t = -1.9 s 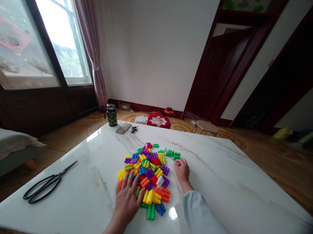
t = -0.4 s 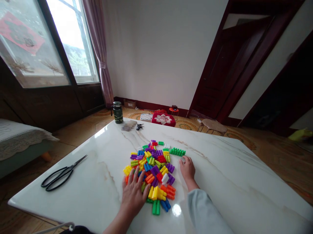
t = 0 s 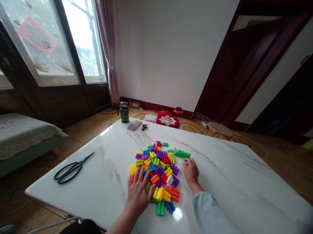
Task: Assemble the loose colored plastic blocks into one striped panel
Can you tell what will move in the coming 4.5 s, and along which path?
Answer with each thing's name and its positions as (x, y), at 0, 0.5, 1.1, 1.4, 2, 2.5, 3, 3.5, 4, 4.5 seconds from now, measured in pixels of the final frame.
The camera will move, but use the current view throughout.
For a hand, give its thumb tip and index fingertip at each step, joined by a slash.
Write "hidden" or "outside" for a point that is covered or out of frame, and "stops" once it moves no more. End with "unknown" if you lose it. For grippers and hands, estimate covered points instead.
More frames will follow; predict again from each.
small green block: hidden hidden (150, 161) (154, 156) (182, 164) (180, 161) (179, 157) stops
left hand: (151, 184)/(150, 171) (151, 184)/(149, 172) (151, 184)/(149, 172) (151, 184)/(149, 172) (151, 184)/(150, 172) (151, 184)/(150, 172) (151, 184)/(150, 172) (151, 184)/(150, 172) (150, 182)/(151, 171) (147, 149)/(152, 144)
right hand: (184, 161)/(183, 161) (152, 162)/(154, 157) (152, 163)/(153, 159) (155, 157)/(155, 155) (185, 165)/(185, 164) (181, 166)/(179, 166) (179, 164)/(178, 161) (178, 166)/(178, 160) (183, 177)/(179, 168) (183, 177)/(179, 168)

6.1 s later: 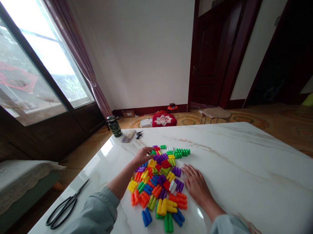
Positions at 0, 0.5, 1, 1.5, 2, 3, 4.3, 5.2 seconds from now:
small green block: (163, 147) (163, 147) (163, 147) (163, 147) (163, 147) (186, 174) (186, 177) (188, 156)
small green block: (154, 153) (159, 168) stops
left hand: (153, 156)/(155, 151) (166, 154)/(172, 151) (167, 158)/(172, 153) (164, 153)/(167, 152) (159, 148)/(162, 144) (183, 180)/(190, 168) (156, 190)/(151, 178) (156, 190)/(151, 178)
right hand: (186, 178)/(181, 169) (186, 178)/(182, 169) (186, 178)/(181, 169) (186, 178)/(181, 169) (186, 178)/(181, 169) (187, 178)/(184, 168) (188, 179)/(185, 176) (190, 156)/(190, 155)

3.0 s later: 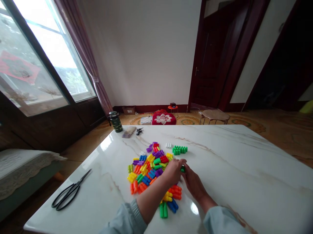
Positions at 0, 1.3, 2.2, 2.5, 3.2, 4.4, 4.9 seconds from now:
small green block: (183, 169) (182, 172) (185, 153) (184, 152) (183, 153) (187, 155) (189, 153)
left hand: (180, 173)/(187, 163) (154, 181)/(150, 170) stops
right hand: (183, 172)/(181, 163) (185, 173)/(182, 171) (187, 153)/(187, 152) (184, 153)/(185, 152) (183, 152)/(184, 152) (189, 156)/(188, 153) (191, 154)/(190, 150)

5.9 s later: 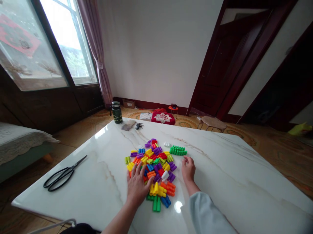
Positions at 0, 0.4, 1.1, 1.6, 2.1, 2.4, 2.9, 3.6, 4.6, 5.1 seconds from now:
small green block: (156, 161) (156, 161) (156, 161) (156, 161) (156, 161) (156, 161) (156, 161) (156, 161) (151, 159) (181, 161)
small green block: hidden hidden hidden (139, 157) (159, 156) (181, 158) (173, 155) stops
left hand: (150, 176)/(146, 165) (150, 175)/(141, 161) (146, 176)/(137, 160) (146, 176)/(137, 160) (148, 175)/(138, 160) (148, 174)/(139, 160) stops
right hand: (184, 160)/(183, 157) (154, 165)/(152, 165) (138, 165)/(137, 164) (139, 159)/(139, 158) (160, 157)/(159, 156) (182, 156)/(184, 157) (173, 158)/(173, 155) (176, 158)/(172, 157) (151, 161)/(150, 159) (183, 163)/(179, 161)

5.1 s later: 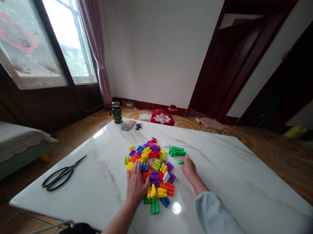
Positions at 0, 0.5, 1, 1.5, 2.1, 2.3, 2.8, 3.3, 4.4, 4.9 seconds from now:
small green block: (180, 162) (179, 161) (176, 156) (177, 156) (176, 155) (176, 155) (174, 155) (174, 155) hidden hidden
yellow block: (154, 190) (154, 190) (154, 190) (154, 190) (154, 190) (154, 190) (154, 190) (154, 190) (154, 190) (153, 184)
left hand: (147, 175)/(141, 161) (147, 175)/(141, 161) (146, 175)/(140, 161) (146, 175)/(140, 161) (146, 175)/(140, 161) (146, 175)/(140, 161) (146, 175)/(141, 161) (147, 175)/(141, 161) (143, 166)/(147, 158) (158, 195)/(152, 184)
right hand: (182, 163)/(179, 162) (182, 169)/(178, 169) (178, 164)/(176, 159) (177, 165)/(174, 158) (176, 163)/(176, 158) (176, 163)/(175, 158) (176, 164)/(175, 159) (177, 166)/(175, 160) (178, 179)/(174, 170) (178, 179)/(174, 170)

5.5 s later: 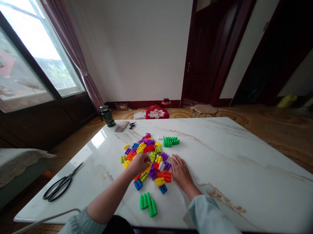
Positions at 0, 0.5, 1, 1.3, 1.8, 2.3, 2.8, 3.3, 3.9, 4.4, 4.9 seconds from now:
yellow block: (148, 168) (165, 156) (169, 153) (171, 153) (175, 155) (165, 160) (167, 157) (167, 147) stops
yellow block: hidden (159, 156) (159, 158) (159, 160) hidden hidden hidden hidden (152, 154) hidden hidden
left hand: (149, 165)/(151, 164) (162, 157)/(165, 154) (157, 159)/(162, 153) (161, 163)/(166, 159) (166, 187)/(169, 170) (161, 162)/(165, 157) (161, 162)/(165, 155) (161, 167)/(165, 162) (153, 156)/(157, 151) (142, 153)/(145, 140) (144, 154)/(147, 145)
right hand: (174, 166)/(169, 158) (172, 162)/(171, 154) (171, 153)/(170, 154) (172, 155)/(170, 149) (174, 157)/(175, 150) (166, 165)/(164, 155) (170, 158)/(168, 156) (171, 148)/(170, 147) (171, 156)/(166, 152) (171, 160)/(165, 154) (171, 160)/(165, 154)

